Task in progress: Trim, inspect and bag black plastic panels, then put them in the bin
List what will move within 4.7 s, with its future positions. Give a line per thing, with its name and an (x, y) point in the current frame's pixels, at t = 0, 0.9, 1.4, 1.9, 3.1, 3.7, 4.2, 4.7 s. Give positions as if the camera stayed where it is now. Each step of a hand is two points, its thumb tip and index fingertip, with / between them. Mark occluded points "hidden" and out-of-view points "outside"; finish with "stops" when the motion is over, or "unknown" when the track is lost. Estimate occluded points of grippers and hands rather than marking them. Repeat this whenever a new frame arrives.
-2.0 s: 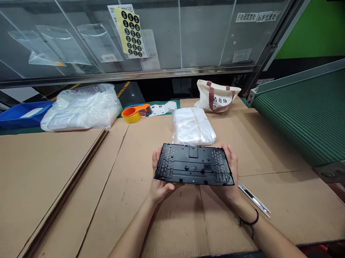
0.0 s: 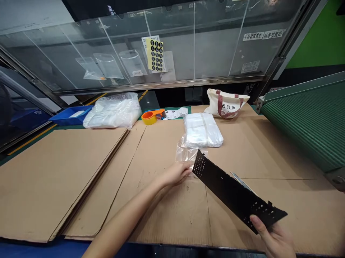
black plastic panel: (236, 195) (226, 198) (220, 204) (226, 202) (205, 193) (206, 185) (190, 184) (188, 184)
clear plastic bag: (189, 154) (184, 157) (187, 160) (186, 160) (182, 169) (195, 171) (181, 176) (185, 182)
left hand: (191, 170)/(190, 175) (184, 158)/(180, 162) (187, 166)/(181, 173) (186, 171)/(182, 174) (197, 191)/(194, 198) (193, 192)/(194, 200) (203, 215)/(211, 216) (208, 220)/(216, 218)
right hand: (247, 215)/(244, 210) (234, 220)/(234, 219) (240, 205)/(233, 201) (246, 210)/(238, 205) (213, 214)/(208, 207) (208, 211)/(204, 206) (203, 215)/(201, 218) unknown

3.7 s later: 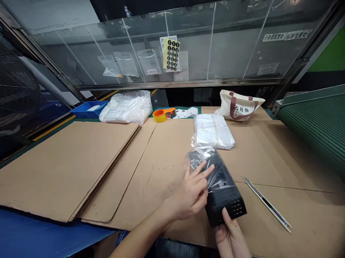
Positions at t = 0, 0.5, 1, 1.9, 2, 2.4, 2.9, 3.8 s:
black plastic panel: (217, 186) (201, 183) (201, 182) (186, 181) (183, 181) (184, 174) (171, 151) (171, 151)
clear plastic bag: (209, 171) (195, 174) (199, 180) (187, 181) (185, 181) (185, 175) (171, 151) (171, 151)
left hand: (204, 191)/(206, 199) (215, 215)/(223, 217) (220, 221)/(228, 220) (201, 208)/(200, 195) (188, 201)/(190, 196) (179, 206)/(185, 219) (174, 201)/(177, 202) (174, 203)/(178, 186)
right hand: (218, 212)/(213, 207) (214, 215)/(210, 218) unknown

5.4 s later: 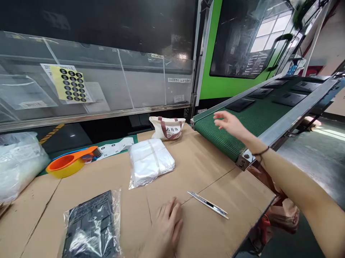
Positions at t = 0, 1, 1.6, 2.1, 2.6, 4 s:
black plastic panel: (239, 105) (239, 105) (237, 100) (235, 95) (158, 232) outside
silver utility knife: (209, 204) (209, 204) (209, 204) (209, 204) (209, 204) (155, 199)
right hand: (223, 113)/(213, 116) (240, 105)/(240, 104) unknown

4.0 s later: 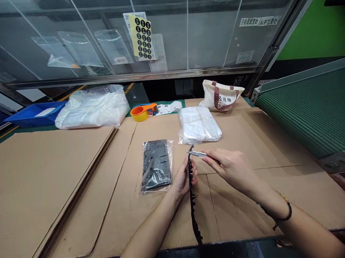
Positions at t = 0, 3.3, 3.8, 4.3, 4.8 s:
black plastic panel: (192, 195) hidden (197, 189) (201, 162) (196, 151)
silver utility knife: (206, 156) (214, 172) (221, 169) (241, 173) (239, 172)
right hand: (203, 159)/(203, 158) (205, 183)/(195, 165) (210, 171)/(206, 168) (235, 170)/(231, 166) (219, 146)/(214, 145)

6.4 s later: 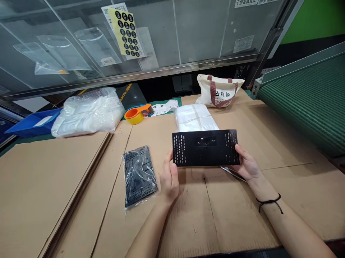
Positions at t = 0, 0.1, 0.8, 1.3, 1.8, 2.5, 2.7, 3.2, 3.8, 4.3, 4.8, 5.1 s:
black plastic panel: (139, 176) (139, 176) (139, 176) (139, 176) (139, 176) (139, 176) (139, 176) (139, 176) (144, 168) stops
black plastic panel: (206, 148) (206, 148) (198, 154) (201, 153) (206, 154) (193, 161) (199, 152) (212, 139) (237, 126) (245, 122) stops
clear plastic bag: (140, 177) (140, 177) (140, 177) (140, 177) (140, 177) (140, 177) (140, 177) (139, 178) (145, 171) stops
left hand: (172, 163)/(171, 149) (176, 166)/(172, 150) (167, 161)/(169, 151) (179, 165)/(160, 150) (179, 165)/(164, 150) (164, 170)/(157, 151) (173, 164)/(165, 149) (154, 182)/(151, 170) (181, 153)/(183, 144) (189, 138)/(190, 140) stops
right hand: (233, 145)/(229, 143) (233, 145)/(229, 144) (220, 160)/(219, 157) (221, 160)/(236, 140) (223, 160)/(243, 141) (216, 165)/(212, 161) (221, 161)/(216, 158) (226, 154)/(224, 152) (243, 141)/(239, 141) (252, 139)/(246, 138) (255, 138)/(248, 136) (255, 138)/(248, 135)

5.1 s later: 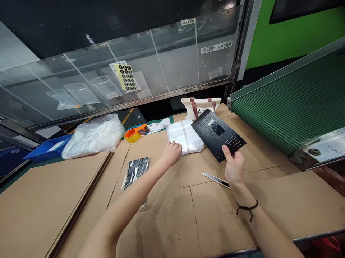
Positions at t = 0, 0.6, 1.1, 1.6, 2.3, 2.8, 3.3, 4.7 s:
black plastic panel: (218, 135) (216, 136) (216, 136) (200, 146) (196, 150) (195, 185) (213, 183) (191, 174)
clear plastic bag: hidden hidden (180, 145) (176, 146) (176, 144) (170, 147) (182, 154) (183, 172)
left hand: (177, 149)/(179, 152) (177, 145)/(180, 146) (182, 144)/(180, 144) (182, 142)/(180, 143) (171, 126)/(172, 130) (173, 150)/(166, 161) (182, 161)/(177, 167) (197, 199)/(194, 206)
right hand: (224, 146)/(223, 144) (222, 147)/(221, 145) (223, 146)/(221, 146) (207, 157)/(208, 160) (202, 160)/(206, 167) (222, 189)/(216, 186) (220, 205)/(220, 204) (199, 207)/(200, 209)

